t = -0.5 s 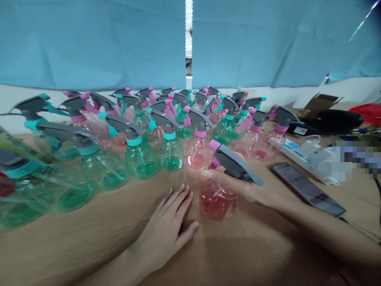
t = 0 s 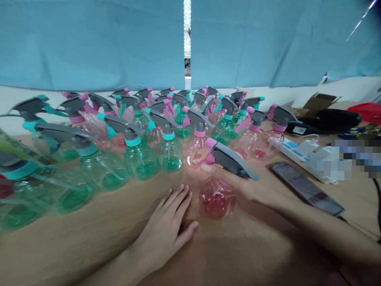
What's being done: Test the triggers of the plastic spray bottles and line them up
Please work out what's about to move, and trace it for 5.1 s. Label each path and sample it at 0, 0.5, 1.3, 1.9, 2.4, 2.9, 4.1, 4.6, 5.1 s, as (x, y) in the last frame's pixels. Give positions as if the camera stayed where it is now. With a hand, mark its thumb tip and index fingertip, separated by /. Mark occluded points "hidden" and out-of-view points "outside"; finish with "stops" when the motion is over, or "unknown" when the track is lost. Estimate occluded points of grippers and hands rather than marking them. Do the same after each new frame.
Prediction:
right hand: (205, 168)/(209, 169) (205, 167)/(199, 162) (207, 170)/(203, 173) (204, 172)/(205, 171) (205, 168)/(211, 170) (207, 170)/(201, 157) (207, 169)/(204, 162) (205, 169)/(209, 167) (208, 167)/(222, 174)

